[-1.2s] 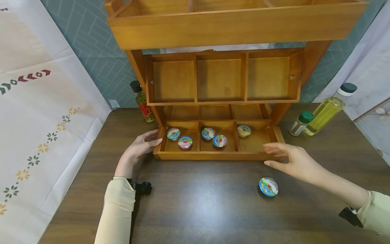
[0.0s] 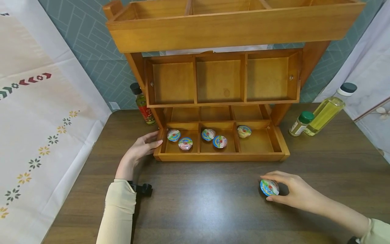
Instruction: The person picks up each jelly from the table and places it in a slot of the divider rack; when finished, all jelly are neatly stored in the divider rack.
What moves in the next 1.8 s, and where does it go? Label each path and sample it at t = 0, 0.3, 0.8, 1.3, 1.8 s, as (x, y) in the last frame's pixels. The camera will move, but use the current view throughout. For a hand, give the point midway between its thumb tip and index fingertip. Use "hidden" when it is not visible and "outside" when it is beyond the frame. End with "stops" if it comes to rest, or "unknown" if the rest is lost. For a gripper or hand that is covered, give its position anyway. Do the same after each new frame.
small jelly cup with blue lid: (269, 188) (272, 182) (273, 157) (262, 139) (257, 141)
right hand: (263, 190) (266, 184) (268, 159) (257, 141) (253, 141)

